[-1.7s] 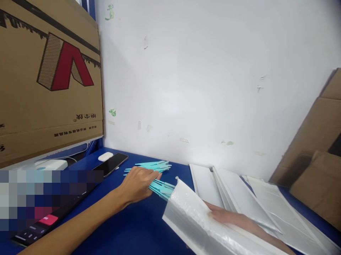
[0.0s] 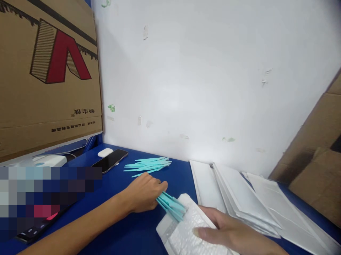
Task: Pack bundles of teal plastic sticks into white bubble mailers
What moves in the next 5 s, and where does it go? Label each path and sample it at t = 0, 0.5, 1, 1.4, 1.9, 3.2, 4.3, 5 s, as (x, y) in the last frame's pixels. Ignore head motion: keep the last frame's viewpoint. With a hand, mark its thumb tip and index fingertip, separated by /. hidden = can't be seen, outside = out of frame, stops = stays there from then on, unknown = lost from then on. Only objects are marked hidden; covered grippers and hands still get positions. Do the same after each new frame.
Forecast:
bundle of teal plastic sticks: (167, 203) (168, 203) (169, 199) (171, 201) (171, 201) (170, 206) (170, 210) (171, 217)
white bubble mailer: (200, 239) (202, 241) (203, 241) (206, 241) (209, 241) (206, 243) (204, 243) (197, 250)
left hand: (159, 191)/(157, 194) (163, 189)/(158, 193) (152, 190)/(158, 188) (154, 190)/(160, 190) (155, 188)/(160, 188) (161, 196)/(160, 197) (161, 202)/(161, 202) (177, 207)/(166, 201)
right hand: (200, 234)/(182, 214) (198, 237)/(189, 223) (198, 236)/(186, 219) (192, 226)/(191, 218) (196, 223)/(185, 205) (198, 222)/(181, 199) (198, 218)/(183, 194) (190, 220)/(175, 210)

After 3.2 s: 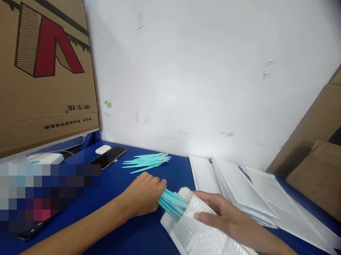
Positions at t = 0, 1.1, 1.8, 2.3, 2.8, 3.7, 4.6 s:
bundle of teal plastic sticks: (169, 201) (170, 205) (170, 211) (171, 210) (174, 195) (204, 143) hidden
white bubble mailer: (205, 237) (204, 236) (197, 243) (197, 242) (198, 235) (214, 209) (183, 210)
left hand: (160, 192)/(159, 192) (161, 197)/(160, 197) (176, 202)/(166, 196) (162, 203)/(179, 201) (168, 193)/(183, 187) (165, 177)/(175, 165) (177, 179)/(177, 167)
right hand: (197, 216)/(180, 194) (197, 212)/(183, 189) (189, 214)/(174, 204) (190, 208)/(177, 200) (192, 198)/(179, 189) (225, 163)/(218, 147) (198, 179)/(191, 168)

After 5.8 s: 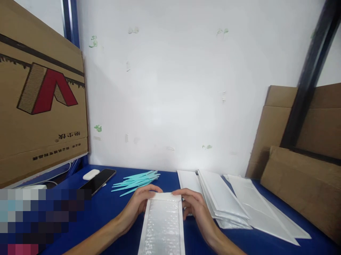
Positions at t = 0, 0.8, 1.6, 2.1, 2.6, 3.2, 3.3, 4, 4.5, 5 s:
white bubble mailer: (164, 232) (169, 205) (193, 194) (196, 190) (193, 187) stops
left hand: (156, 192)/(162, 194) (154, 183)/(173, 188) (190, 187)/(181, 191) (208, 220)/(203, 196) (199, 213)/(199, 190) (235, 234)/(217, 210) (232, 229)/(217, 212) (206, 204)/(201, 194) (144, 184)/(143, 178) (137, 185)/(142, 183)
right hand: (183, 193)/(174, 196) (175, 162)/(173, 162) (195, 163)/(193, 159) (238, 174)/(239, 173) (217, 180)/(218, 177) (217, 182)/(219, 179) (218, 182)/(220, 179) (224, 173)/(226, 174) (228, 170)/(228, 174) (226, 172)/(226, 176)

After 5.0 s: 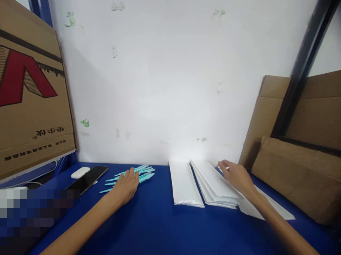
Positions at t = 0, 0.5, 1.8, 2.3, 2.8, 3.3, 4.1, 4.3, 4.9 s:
bundle of teal plastic sticks: (137, 176) (138, 177) (155, 186) (161, 194) (163, 197) (163, 198) (139, 166) (136, 169) (131, 173)
left hand: (131, 181)/(136, 179) (133, 182)/(136, 180) (163, 185)/(163, 192) (169, 187)/(165, 203) (168, 186)/(168, 208) (166, 186)/(168, 212) (146, 171)/(144, 172) unknown
right hand: (220, 163)/(219, 168) (219, 165)/(218, 168) (160, 192)/(147, 207) (171, 188)/(164, 189) (169, 185)/(163, 192) (170, 187)/(166, 189) (172, 188)/(170, 181) (169, 192)/(167, 188) (166, 198)/(163, 194)

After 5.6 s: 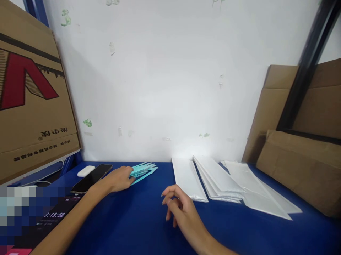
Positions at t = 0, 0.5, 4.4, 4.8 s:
bundle of teal plastic sticks: (136, 173) (145, 170) (154, 180) (149, 179)
white bubble mailer: (254, 189) (254, 189) (250, 162) (201, 171)
left hand: (135, 177)/(131, 179) (153, 167)/(149, 179) (166, 181)/(160, 190) (143, 174)/(145, 179)
right hand: (167, 197)/(163, 196) (173, 189)/(168, 181) (242, 155)/(243, 148) (204, 184)/(191, 175)

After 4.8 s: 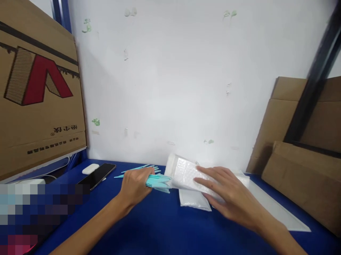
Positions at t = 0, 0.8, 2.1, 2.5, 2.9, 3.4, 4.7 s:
bundle of teal plastic sticks: (153, 182) (156, 176) (160, 180) (156, 177) (175, 163) hidden hidden
white bubble mailer: (205, 178) (204, 188) (197, 203) (193, 204) (202, 195) (181, 210) (179, 231)
left hand: (147, 176)/(149, 182) (140, 177)/(146, 175) (151, 184)/(166, 178) (151, 183)/(163, 167) (183, 208)/(185, 186) (175, 194)/(177, 185) (172, 188)/(175, 186)
right hand: (210, 191)/(196, 181) (206, 200)/(193, 189) (191, 210)/(181, 197) (195, 206)/(187, 191) (208, 199)/(209, 186) (205, 202)/(198, 183) (195, 191)/(189, 189)

